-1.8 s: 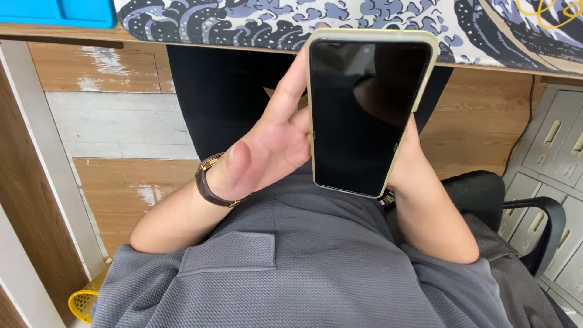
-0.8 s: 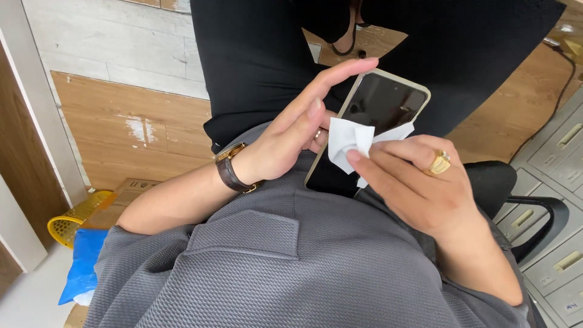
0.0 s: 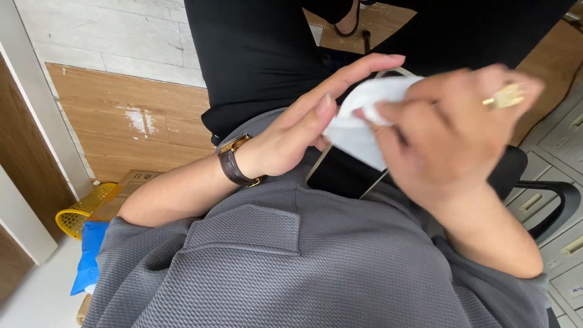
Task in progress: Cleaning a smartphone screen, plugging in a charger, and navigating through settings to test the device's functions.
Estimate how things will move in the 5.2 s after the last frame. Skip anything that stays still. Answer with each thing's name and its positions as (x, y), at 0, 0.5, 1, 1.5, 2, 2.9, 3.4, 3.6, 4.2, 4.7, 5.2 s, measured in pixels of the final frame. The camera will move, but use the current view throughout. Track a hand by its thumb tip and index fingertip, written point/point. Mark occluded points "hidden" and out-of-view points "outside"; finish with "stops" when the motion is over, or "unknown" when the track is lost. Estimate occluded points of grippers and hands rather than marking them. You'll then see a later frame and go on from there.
smartphone in yellow-green case: (360, 146) (381, 114) (365, 137) (389, 107) (379, 108) (362, 87) (373, 87) (401, 55) (407, 9) outside hidden
white cleaning wipe: (369, 117) (350, 170) (413, 104) (327, 163) (358, 177) (520, 151) hidden hidden hidden hidden hidden
left hand: (329, 102)/(397, 60) (326, 74)/(387, 42) (358, 101)/(391, 52) (356, 93)/(384, 44) (351, 85)/(369, 31) (319, 66)/outside (317, 72)/outside (335, 50)/outside (312, 20)/(356, 77) outside unknown
right hand: (372, 98)/(389, 112) (358, 153)/(380, 182) (422, 70)/(457, 94) (331, 149)/(361, 177) (355, 189)/(352, 181) (498, 157)/(510, 150) outside/(578, 76) (408, 128)/(378, 92) (422, 109)/(393, 48) unknown

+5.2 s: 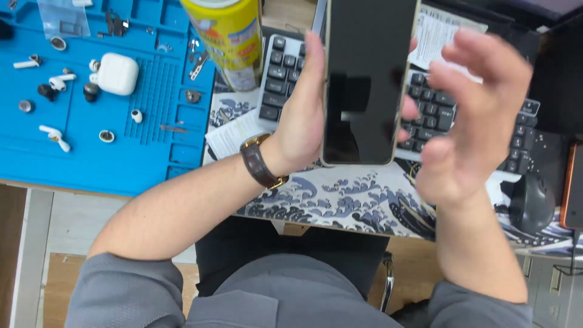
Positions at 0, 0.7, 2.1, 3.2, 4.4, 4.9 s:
smartphone in yellow-green case: (367, 73) (355, 85) (364, 95) (355, 113) (387, 125) (367, 116)
left hand: (309, 36)/(416, 45) (320, 63)/(396, 86) (318, 80)/(397, 116) (312, 80)/(392, 109) (328, 124)/(334, 105) (331, 81)/(406, 87)
right hand: (439, 144)/(432, 68) (423, 139)/(402, 78) (422, 122)/(413, 68) (390, 189)/(380, 142) (439, 202)/(410, 129) (463, 102)/(472, 68)

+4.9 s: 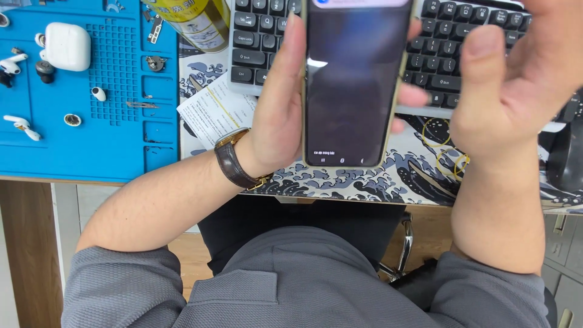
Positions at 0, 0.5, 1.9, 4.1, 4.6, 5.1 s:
smartphone in yellow-green case: (353, 68) (351, 72) (303, 180) outside outside outside
left hand: (295, 22)/(407, 21) (292, 30)/(411, 32) (310, 182)/(296, 124) outside (578, 46)/(578, 59) outside
right hand: (486, 32)/outside (471, 25)/outside outside outside outside outside

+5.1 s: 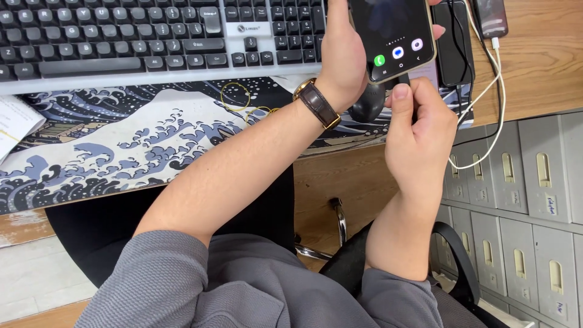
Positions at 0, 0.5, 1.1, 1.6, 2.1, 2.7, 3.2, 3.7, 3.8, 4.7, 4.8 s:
smartphone in yellow-green case: (394, 29) (393, 28) (394, 30) (392, 29) (392, 30) (391, 18) (394, 7) outside outside (407, 5) (416, 13)
black charging cable: (404, 80) (402, 80) (401, 80) (401, 78) (401, 79) (404, 96) (411, 99) (472, 108) (486, 110) (516, 95) (485, 86)
left hand: (348, 9)/outside (343, 8)/outside (297, 36)/(325, 34) outside outside outside outside outside outside outside outside
right hand: (404, 85)/(392, 108) (402, 85)/(390, 109) (400, 86)/(390, 111) (401, 84)/(388, 107) (401, 85)/(387, 106) outside outside (455, 95)/(477, 87) (468, 91)/(493, 87) (534, 108)/(479, 111) (499, 100)/(460, 101)

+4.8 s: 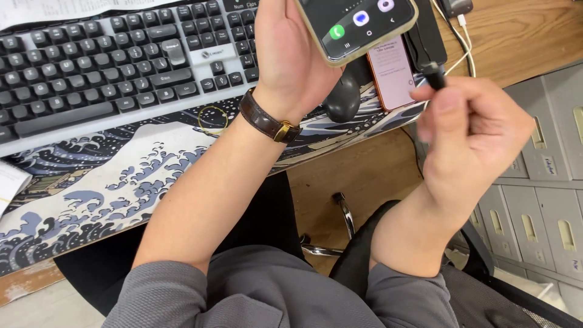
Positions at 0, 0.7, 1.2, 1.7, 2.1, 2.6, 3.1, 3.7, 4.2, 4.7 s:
smartphone in yellow-green case: (355, 20) (345, 35) (342, 22) (342, 18) (342, 17) (341, 16) (338, 11) (305, 1) (155, 70) (64, 97)
black charging cable: (435, 78) (363, 78) (360, 82) (359, 80) (358, 79) (359, 79) (366, 75) (422, 119) (364, 136) hidden
left hand: outside outside outside outside outside outside outside outside (43, 20)/(214, 47) outside/(66, 53)
right hand: (448, 92)/(418, 94) (364, 82)/(366, 95) (366, 85)/(368, 92) (366, 84)/(368, 89) (365, 81)/(367, 89) (365, 81)/(368, 91) (364, 70)/(379, 68) (399, 93)/(437, 64) (267, 159)/(276, 95) (185, 190)/(180, 121)

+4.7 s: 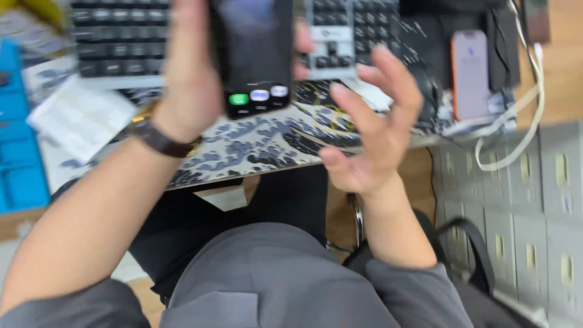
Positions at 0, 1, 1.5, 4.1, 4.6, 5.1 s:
smartphone in yellow-green case: (255, 46) (162, 2) outside hidden outside outside
left hand: outside/(265, 6) outside (244, 59)/outside unknown
right hand: (330, 154)/(337, 90) outside outside unknown

